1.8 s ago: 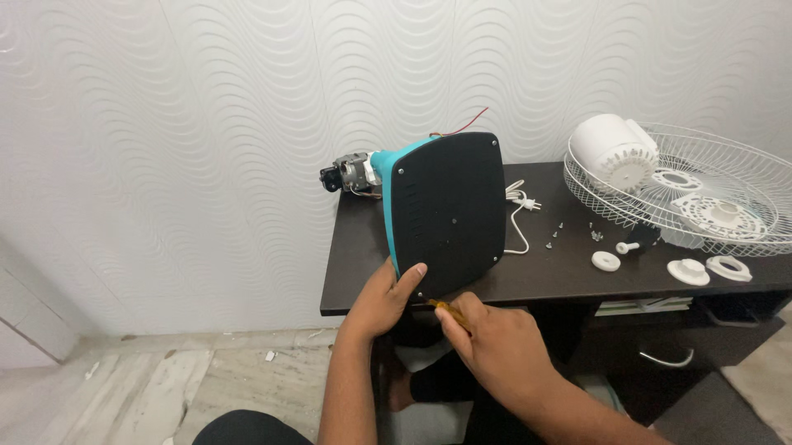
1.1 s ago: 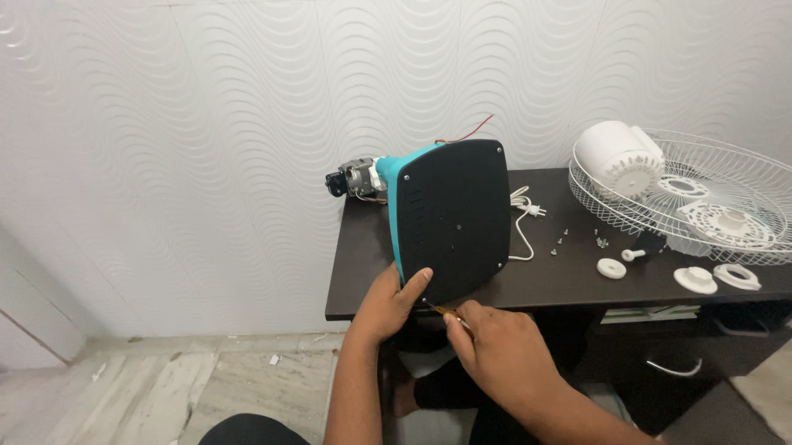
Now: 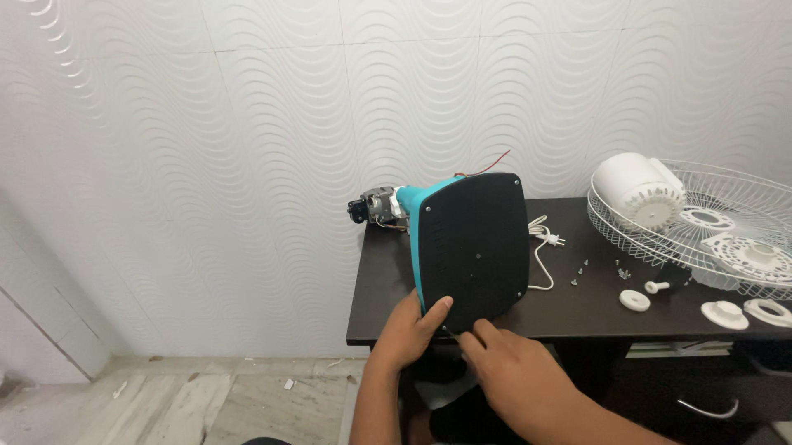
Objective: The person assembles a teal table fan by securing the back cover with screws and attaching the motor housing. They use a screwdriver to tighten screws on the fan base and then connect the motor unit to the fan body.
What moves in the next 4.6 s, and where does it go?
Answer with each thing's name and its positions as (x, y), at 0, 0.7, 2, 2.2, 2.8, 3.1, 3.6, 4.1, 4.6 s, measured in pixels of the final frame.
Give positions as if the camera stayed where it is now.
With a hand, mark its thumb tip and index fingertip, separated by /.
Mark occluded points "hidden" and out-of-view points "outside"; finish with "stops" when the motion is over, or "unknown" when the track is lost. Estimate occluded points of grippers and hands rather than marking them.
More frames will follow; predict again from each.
teal fan stand with black base plate: (468, 250) (467, 248) (450, 279) (454, 274) stops
yellow-handled screwdriver: (460, 337) (464, 336) (554, 314) (555, 326) (550, 332) (550, 331) (546, 330) (539, 325) (540, 325)
left hand: (448, 297)/(442, 290) (446, 295)/(439, 292) (420, 242)/(390, 234) (465, 230)/(436, 200) (504, 242)/(482, 233) stops
right hand: (474, 367)/(467, 343) (463, 340)/(466, 350) (560, 317)/(553, 316) (553, 329)/(550, 319) (549, 337)/(545, 323) (546, 335)/(543, 320) (545, 340)/(541, 321) (538, 334)/(545, 319) (536, 328)/(547, 318)

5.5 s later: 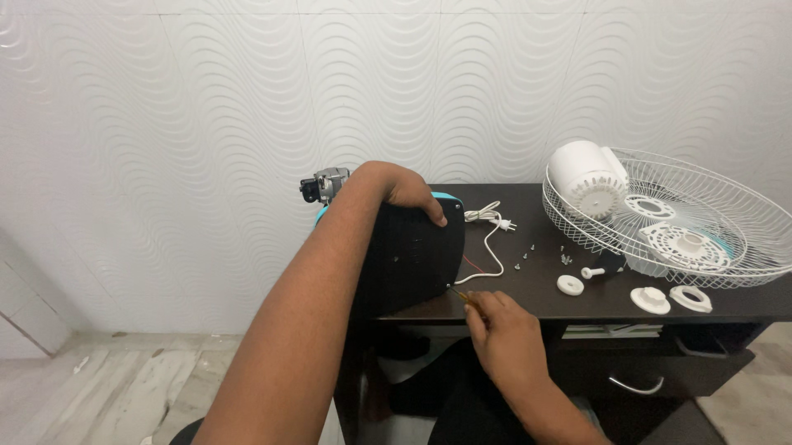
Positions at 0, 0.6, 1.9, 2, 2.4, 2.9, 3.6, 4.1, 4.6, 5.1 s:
yellow-handled screwdriver: (471, 302) (459, 298) (470, 278) (478, 256) (480, 217) (469, 211) (475, 211) (475, 218) (480, 205) (479, 204)
grey metal fan motor: (324, 185) (324, 185) (308, 188) (307, 189) (309, 188) (309, 188) (305, 191) (302, 210) (299, 221) (299, 221)
left hand: (440, 226)/(423, 220) (435, 228)/(449, 207) (444, 215)/(459, 193) (446, 216)/(460, 198) (445, 216)/(460, 200) (443, 218)/(460, 200) (442, 218)/(460, 201) (428, 221)/(449, 195) stops
right hand: (468, 309)/(470, 298) (458, 309)/(466, 305) (471, 284)/(468, 278) (483, 263)/(479, 251) (483, 231)/(477, 210) (490, 236)/(469, 212) (485, 229)/(481, 207) (475, 223)/(481, 209) (479, 215)/(478, 197) (481, 213)/(477, 198)

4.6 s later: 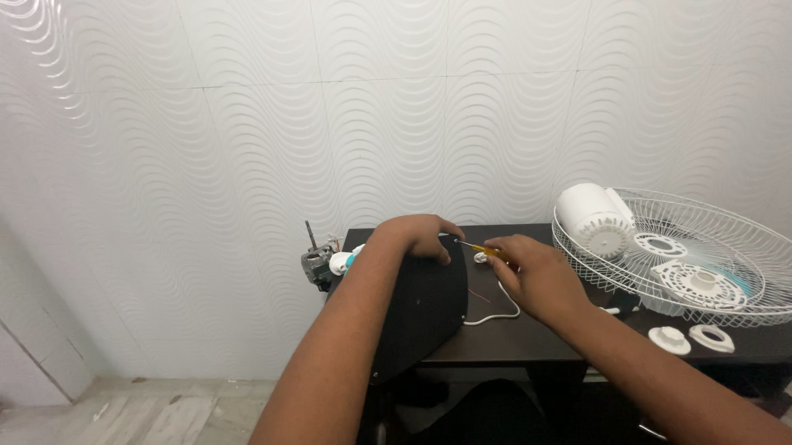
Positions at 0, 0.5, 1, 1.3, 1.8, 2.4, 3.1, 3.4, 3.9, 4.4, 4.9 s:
yellow-handled screwdriver: (489, 251) (488, 249) (479, 247) (486, 251) (477, 248) (481, 242) (474, 247) (466, 244) (480, 247) (459, 195) (455, 211)
left hand: (442, 265)/(460, 238) (443, 267)/(461, 240) (440, 267)/(461, 240) (439, 268)/(461, 238) (441, 269)/(457, 240) (441, 269)/(457, 237) (436, 268)/(455, 238) (437, 269)/(456, 238) (443, 269)/(459, 238) (450, 247)/(432, 210) (440, 193)/(430, 202)
right hand: (488, 260)/(487, 243) (491, 258)/(486, 244) (483, 253)/(481, 241) (477, 258)/(481, 243) (479, 249)/(481, 251) (480, 247)/(479, 241) (474, 251)/(476, 249) (469, 250)/(479, 250) (484, 246)/(489, 255) (454, 200)/(454, 209) (436, 210)/(437, 216)

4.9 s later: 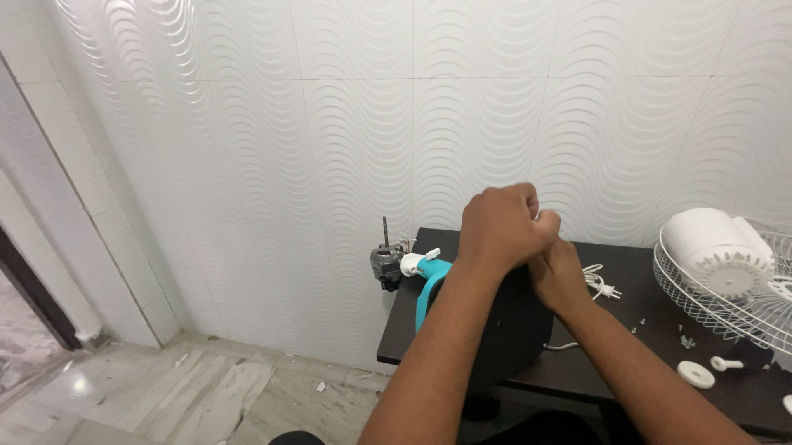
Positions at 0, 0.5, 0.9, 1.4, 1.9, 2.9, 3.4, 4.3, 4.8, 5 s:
teal fan stand with black base plate: (501, 328) (484, 332) (494, 329) (502, 336) (521, 371) (489, 313) (497, 312) (480, 308) stops
yellow-handled screwdriver: (551, 234) (541, 251) (544, 247) (562, 270) (602, 320) (565, 257) (605, 283) (586, 276) (591, 295) (585, 300)
grey metal fan motor: (389, 265) (389, 265) (378, 269) (381, 250) (421, 234) (475, 222) stops
left hand: (540, 213)/(526, 222) (387, 220)/(374, 233) (411, 260)/(403, 264) (413, 250)/(405, 253) (451, 245)/(447, 255) (360, 272)/(399, 269) (400, 281)/(398, 280) (436, 430)/(417, 443) outside outside
right hand: (528, 229)/(527, 235) (535, 248)/(532, 257) (541, 245)/(538, 258) (556, 259)/(551, 270) (588, 310)/(589, 313) (548, 257)/(554, 260) (590, 281)/(586, 273) (573, 281)/(562, 269) (573, 328)/(558, 307) (564, 331)/(558, 308)

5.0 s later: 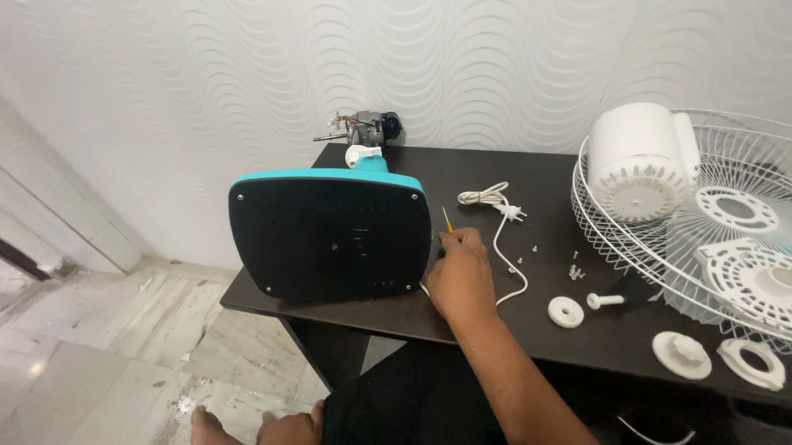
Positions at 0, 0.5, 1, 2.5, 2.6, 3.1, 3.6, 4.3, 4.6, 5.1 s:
teal fan stand with black base plate: (330, 235) (330, 235) (330, 235) (343, 243) (350, 241) (359, 235) (348, 232) (299, 235) (297, 232) (279, 223)
yellow-handled screwdriver: (450, 229) (457, 224) (605, 307) (532, 224) (536, 219) (535, 223) stops
white power cord with plug: (491, 200) (491, 200) (491, 200) (491, 200) (491, 200) (465, 212) (397, 314) (369, 325) (361, 374) (329, 300)
left hand: (321, 406)/(301, 431) (429, 403)/(407, 402) (484, 335)/(484, 322) (327, 293)/(263, 262) (326, 293)/(257, 259) (344, 293)/(270, 264) (325, 266)/(249, 254) (395, 247)/(278, 239) (380, 240)/(277, 234) (348, 256)/(256, 225)
right hand: (444, 261)/(444, 235) (459, 248)/(451, 225) (595, 285)/(611, 267) (552, 235)/(562, 218) (552, 226)/(557, 216) (484, 209)/(498, 200) (411, 250)/(430, 243) (390, 293)/(392, 271) (383, 295)/(384, 257) (398, 289)/(415, 250)

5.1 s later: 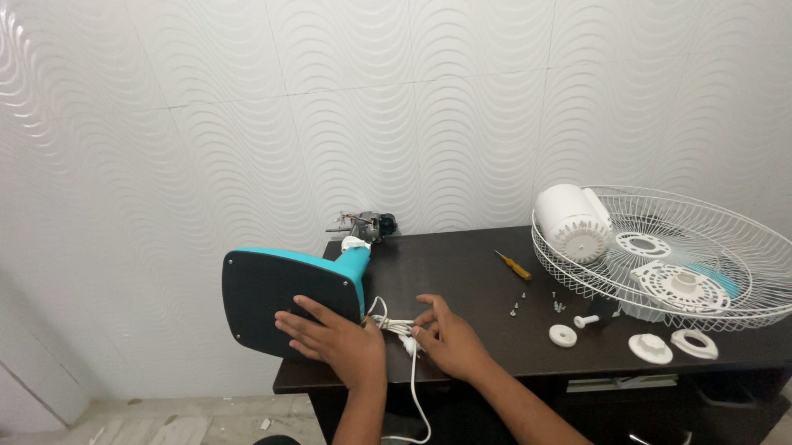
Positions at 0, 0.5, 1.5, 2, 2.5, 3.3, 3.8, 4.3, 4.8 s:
teal fan stand with black base plate: (301, 300) (295, 296) (274, 271) (261, 266) (255, 265) (335, 155) (391, 153) (422, 170) (351, 163)
grey metal fan motor: (370, 226) (409, 243) (439, 267) (444, 301) (449, 312) (432, 328) (432, 323) stops
left hand: (367, 316)/(292, 300) (317, 339)/(259, 316) (262, 305)/(248, 290) (236, 300)/(226, 288) (232, 305)/(215, 284) (284, 162)/(280, 106) (349, 146)/(378, 100) (386, 163)/(418, 125) (315, 177)/(290, 133)
right hand: (417, 333)/(421, 300) (440, 305)/(454, 286) (450, 286)/(450, 282) (449, 331)/(456, 346) (448, 351)/(457, 364) (414, 370)/(437, 393) (420, 308)/(437, 279) (415, 326)/(433, 310) (420, 368)/(442, 288)

